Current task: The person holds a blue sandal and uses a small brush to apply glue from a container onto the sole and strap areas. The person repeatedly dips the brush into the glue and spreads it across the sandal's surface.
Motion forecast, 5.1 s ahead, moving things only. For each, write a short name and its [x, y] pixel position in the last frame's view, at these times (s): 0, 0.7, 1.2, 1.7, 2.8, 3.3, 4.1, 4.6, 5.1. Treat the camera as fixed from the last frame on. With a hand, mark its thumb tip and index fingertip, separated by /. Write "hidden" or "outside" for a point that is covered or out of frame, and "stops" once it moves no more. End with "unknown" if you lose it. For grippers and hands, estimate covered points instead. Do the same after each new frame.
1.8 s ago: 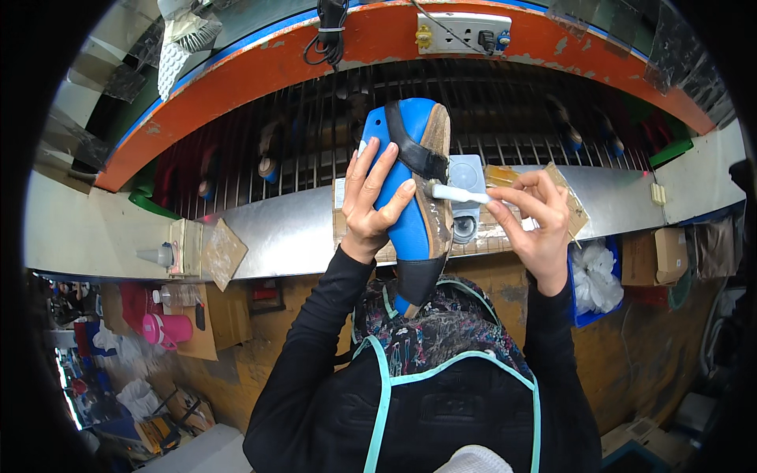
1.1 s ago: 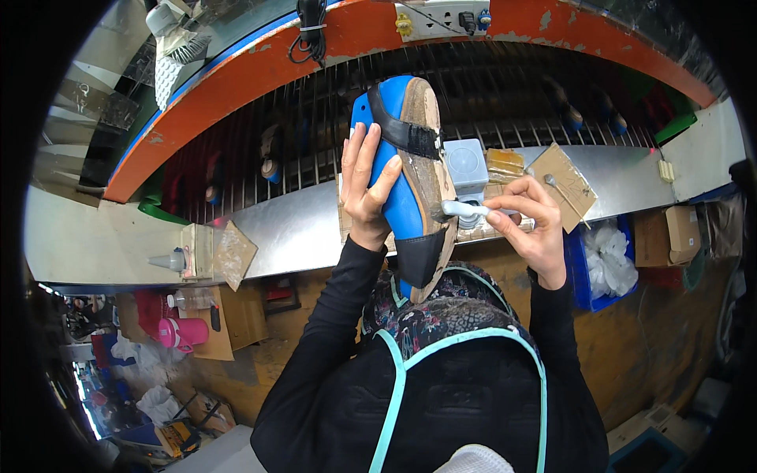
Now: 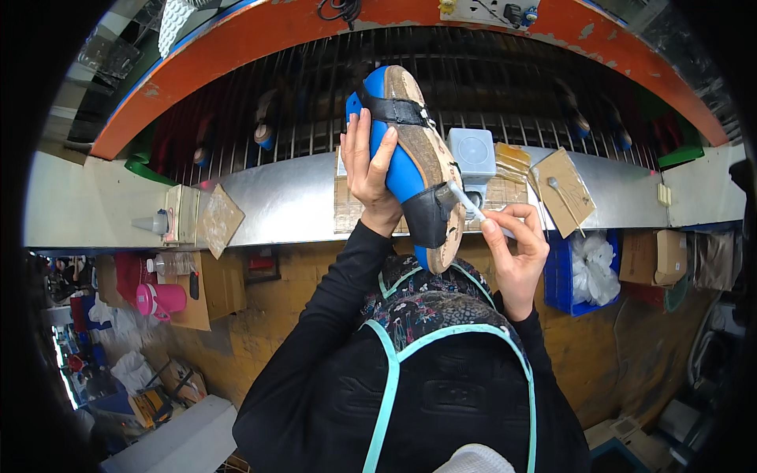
blue sandal with black straps: [414, 166] [410, 160] [421, 156] [413, 159] [442, 171] [453, 170] [466, 190] [469, 210] [378, 194]
small white glue brush: [473, 209] [474, 216] [476, 193] [471, 216] [481, 192] [491, 169] [506, 175] [498, 154] [497, 220]
left hand: [425, 156]/[397, 129] [418, 146]/[392, 116] [413, 143]/[396, 110] [400, 153]/[392, 119] [428, 162]/[421, 137] [443, 216]/[445, 169] [459, 257]/[477, 218] [455, 272]/[480, 240] [336, 201]/[382, 163]
right hand: [484, 223]/[487, 212] [481, 226]/[487, 211] [487, 213]/[487, 201] [480, 230]/[483, 219] [484, 201]/[488, 187] [495, 177]/[498, 162] [507, 182]/[510, 167] [501, 163]/[501, 150] [507, 225]/[509, 225]

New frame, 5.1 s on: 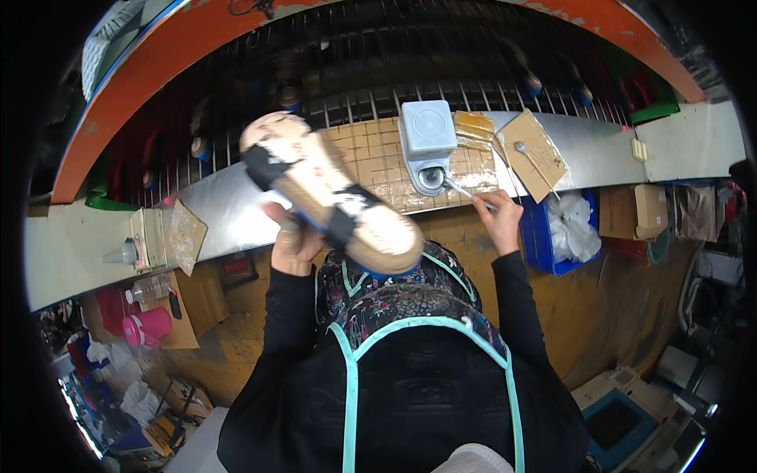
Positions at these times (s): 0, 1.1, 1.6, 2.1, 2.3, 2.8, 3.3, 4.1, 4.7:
blue sandal with black straps: [325, 192] [355, 182] [378, 179] [366, 178] [367, 175] [373, 167] [377, 169] [364, 159] [365, 164]
small white glue brush: [464, 193] [450, 161] [419, 152] [399, 121] [403, 131] [424, 137] [414, 149] [412, 172] [421, 185]
left hand: [279, 210]/[327, 155] [310, 153]/[356, 147] [345, 168]/[375, 161] [342, 170]/[366, 159] [331, 159]/[368, 158] [323, 125]/[377, 124] [339, 136]/[374, 132] [328, 123]/[360, 124] [335, 127]/[366, 125]
right hand: [474, 197]/[477, 196] [460, 171]/[464, 163] [430, 164]/[435, 149] [415, 135]/[421, 119] [420, 143]/[424, 126] [436, 155]/[441, 142] [428, 163]/[434, 149] [433, 183]/[436, 168] [442, 192]/[441, 176]

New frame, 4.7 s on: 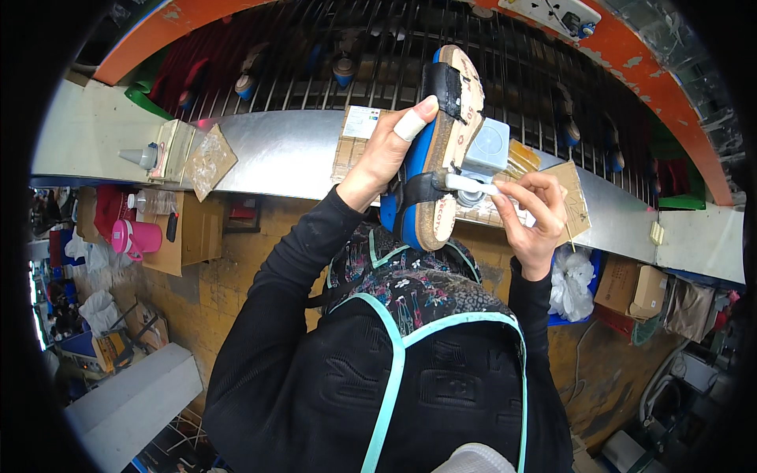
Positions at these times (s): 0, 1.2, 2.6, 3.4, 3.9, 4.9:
blue sandal with black straps: [435, 149] [438, 154] [435, 155] [441, 222] [450, 241] [450, 141]
small white glue brush: [479, 186] [483, 190] [489, 209] [467, 201] [469, 205] [475, 227]
left hand: [427, 104]/[445, 117] [419, 108]/[442, 117] [436, 96]/[453, 112] [453, 189]/[478, 237] [462, 202]/[496, 226] [430, 86]/[462, 99]
right hand: [493, 199]/[500, 184] [493, 207]/[497, 196] [495, 218]/[502, 202] [488, 195]/[483, 178] [490, 201]/[485, 188] [481, 235]/[493, 221]

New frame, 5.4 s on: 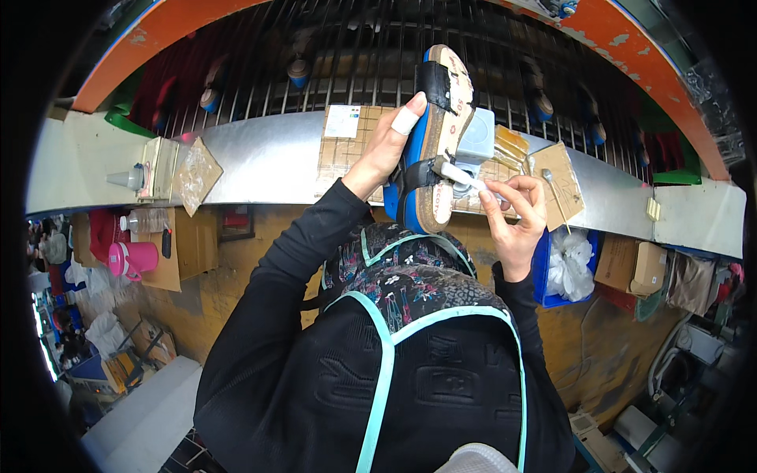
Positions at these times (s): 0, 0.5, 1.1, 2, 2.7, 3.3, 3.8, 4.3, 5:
blue sandal with black straps: [431, 140] [420, 139] [386, 142] hidden hidden [417, 67] stops
small white glue brush: [473, 182] [460, 198] [443, 124] hidden hidden [498, 170] [473, 137] hidden hidden
left hand: [416, 96]/[437, 114] [400, 94]/[424, 113] [357, 103]/[393, 108] [355, 133]/[378, 139] [348, 133]/[376, 137] [329, 131]/[351, 124] [335, 129]/[357, 125] [337, 133]/[363, 133] [343, 132]/[370, 131]
right hand: [480, 195]/[489, 180] [467, 204]/[472, 189] [459, 132]/[460, 127] [450, 73]/[479, 79] [422, 67]/[422, 62] [485, 168]/[487, 182] [455, 139]/[464, 145] [502, 119]/[519, 112] [549, 116]/[559, 115]

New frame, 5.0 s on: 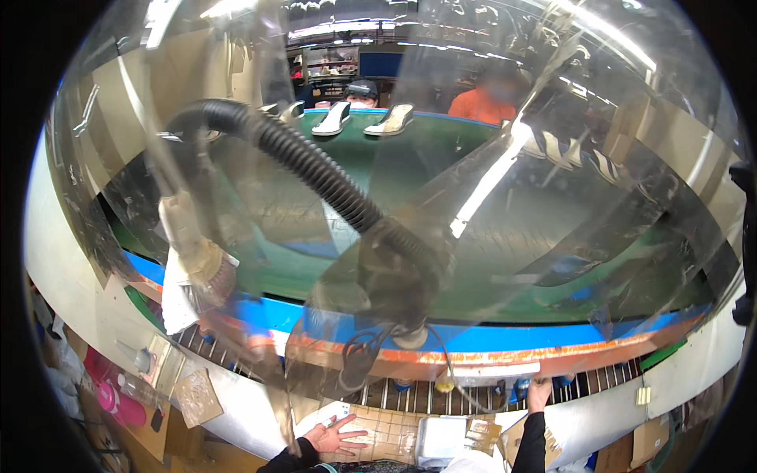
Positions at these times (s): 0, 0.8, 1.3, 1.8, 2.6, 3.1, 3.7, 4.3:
blue sandal with black straps: hidden outside outside [272, 448] [390, 467] [391, 472] [389, 470] [397, 467]
small white glue brush: hidden outside [456, 470] outside outside outside outside outside
left hand: [333, 414]/[357, 417] outside/[359, 470] outside/[232, 445] outside/[266, 433] outside outside outside outside
right hand: [527, 379]/[537, 372] outside outside/[459, 472] outside outside outside outside outside

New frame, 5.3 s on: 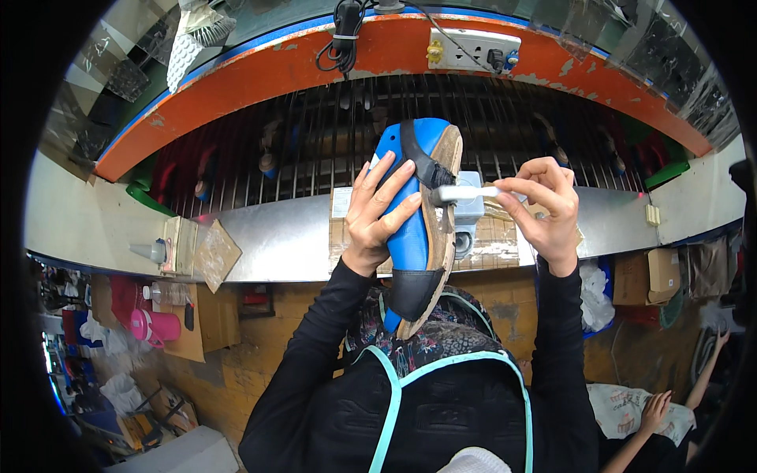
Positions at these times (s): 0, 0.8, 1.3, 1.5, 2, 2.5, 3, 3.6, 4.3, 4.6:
blue sandal with black straps: [420, 225] [420, 229] [414, 229] [410, 227] [405, 222] [405, 210] [406, 208] [399, 210] [392, 203] [397, 198]
small white glue brush: [477, 192] [475, 207] [469, 213] [465, 218] [462, 236] [463, 254] [469, 232] [458, 249] [452, 240] [455, 243]
left hand: [425, 213]/[422, 197] [421, 217]/[423, 209] [414, 217]/[413, 210] [412, 216]/[410, 208] [409, 210]/[400, 201] [415, 198]/[386, 187] [415, 196]/[386, 187] [411, 195]/[378, 180] [404, 190]/[375, 168] [407, 183]/[376, 155]
right hand: [498, 197]/[503, 181] [494, 223]/[501, 208] [488, 226]/[494, 213] [487, 229]/[491, 215] [479, 246]/[483, 232] [477, 264]/[484, 248] [485, 243]/[490, 225] [468, 260]/[468, 249] [462, 247]/[466, 233] [464, 251]/[467, 237]

